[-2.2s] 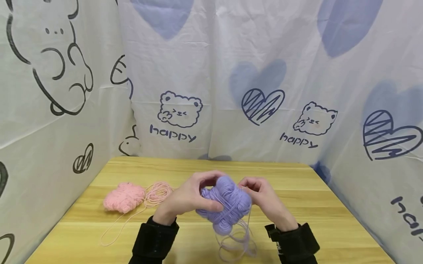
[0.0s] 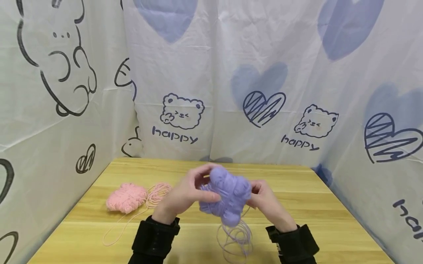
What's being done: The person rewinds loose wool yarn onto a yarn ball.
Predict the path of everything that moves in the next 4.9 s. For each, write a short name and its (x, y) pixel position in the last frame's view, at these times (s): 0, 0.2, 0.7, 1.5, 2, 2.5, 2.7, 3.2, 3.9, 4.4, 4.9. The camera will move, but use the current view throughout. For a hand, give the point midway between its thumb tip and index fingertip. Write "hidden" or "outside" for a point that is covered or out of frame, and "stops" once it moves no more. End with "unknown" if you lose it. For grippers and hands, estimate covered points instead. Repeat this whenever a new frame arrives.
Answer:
purple yarn ball: (226, 196) (230, 208) (224, 199) (219, 175) (220, 172) (228, 206) (226, 207) (220, 181) (220, 174) (225, 208) (221, 190)
left hand: (221, 184) (228, 198) (224, 193) (213, 168) (212, 165) (228, 196) (228, 198) (218, 175) (213, 166) (226, 196) (221, 183)
right hand: (239, 197) (238, 193) (237, 189) (226, 198) (230, 201) (241, 193) (244, 188) (230, 197) (226, 201) (238, 198) (236, 194)

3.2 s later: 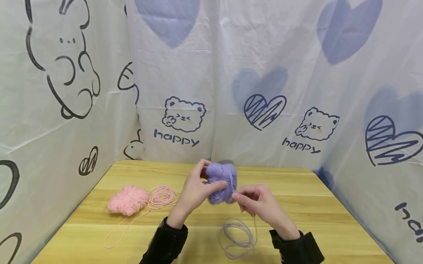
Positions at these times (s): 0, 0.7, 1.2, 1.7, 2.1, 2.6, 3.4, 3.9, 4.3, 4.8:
purple yarn ball: (222, 183) (222, 175) (227, 210) (223, 192) (225, 178) (227, 178) (225, 212) (218, 181) (219, 178) (224, 215)
left hand: (219, 177) (214, 168) (228, 198) (222, 185) (219, 172) (219, 170) (226, 205) (213, 174) (212, 170) (226, 203)
right hand: (232, 199) (228, 203) (240, 200) (238, 196) (228, 205) (232, 206) (242, 193) (233, 201) (225, 207) (236, 208)

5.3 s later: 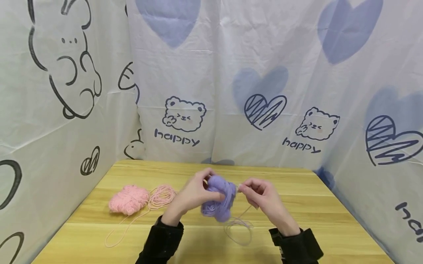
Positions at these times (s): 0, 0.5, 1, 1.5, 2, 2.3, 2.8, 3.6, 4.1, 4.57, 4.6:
purple yarn ball: (219, 199) (217, 174) (225, 199) (224, 218) (219, 190) (217, 177) (222, 180) (228, 205) (222, 209) (213, 178) (213, 176)
left hand: (220, 191) (209, 169) (223, 188) (228, 209) (219, 182) (211, 169) (213, 170) (226, 195) (226, 202) (208, 170) (206, 168)
right hand: (238, 191) (226, 203) (239, 212) (238, 197) (237, 193) (229, 202) (227, 203) (241, 195) (243, 187) (237, 196) (236, 197)

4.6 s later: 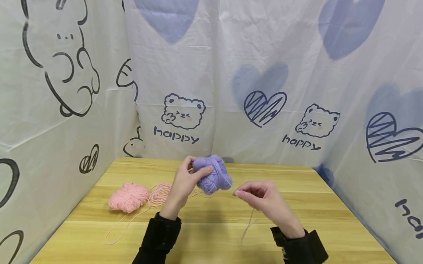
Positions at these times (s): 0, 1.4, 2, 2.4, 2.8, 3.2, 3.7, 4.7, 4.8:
purple yarn ball: (212, 175) (218, 201) (213, 170) (224, 208) (225, 212) (224, 192) (236, 189) (285, 203) (285, 204)
left hand: (206, 167) (219, 190) (205, 164) (223, 195) (227, 200) (223, 183) (217, 177) (150, 176) (141, 178)
right hand: (235, 195) (237, 187) (230, 201) (236, 195) (235, 190) (229, 180) (237, 177) (285, 192) (284, 193)

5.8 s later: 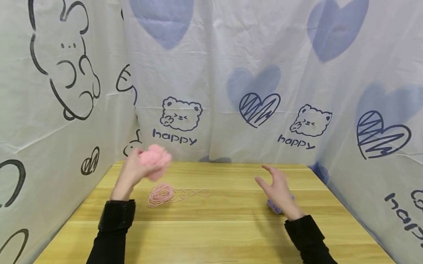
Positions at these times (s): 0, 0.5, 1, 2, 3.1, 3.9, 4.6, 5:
pink yarn ball: (153, 162) (207, 149) (199, 153) (214, 190) (203, 160) (209, 175) (211, 186) (206, 171)
left hand: (157, 160) (201, 144) (192, 150) (217, 180) (195, 152) (206, 161) (216, 180) (207, 165)
right hand: (258, 171) (211, 159) (219, 178) (227, 178) (214, 190) (220, 187) (227, 175) (221, 178)

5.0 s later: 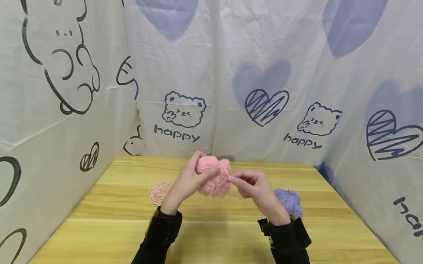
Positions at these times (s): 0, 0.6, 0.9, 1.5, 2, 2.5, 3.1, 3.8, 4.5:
pink yarn ball: (213, 176) (215, 169) (216, 172) (221, 201) (217, 185) (208, 161) (214, 175) (213, 199) (210, 165)
left hand: (212, 167) (207, 159) (209, 160) (225, 191) (219, 177) (199, 154) (209, 162) (219, 189) (203, 156)
right hand: (228, 182) (218, 191) (222, 194) (230, 187) (233, 181) (221, 198) (226, 197) (238, 181) (219, 197)

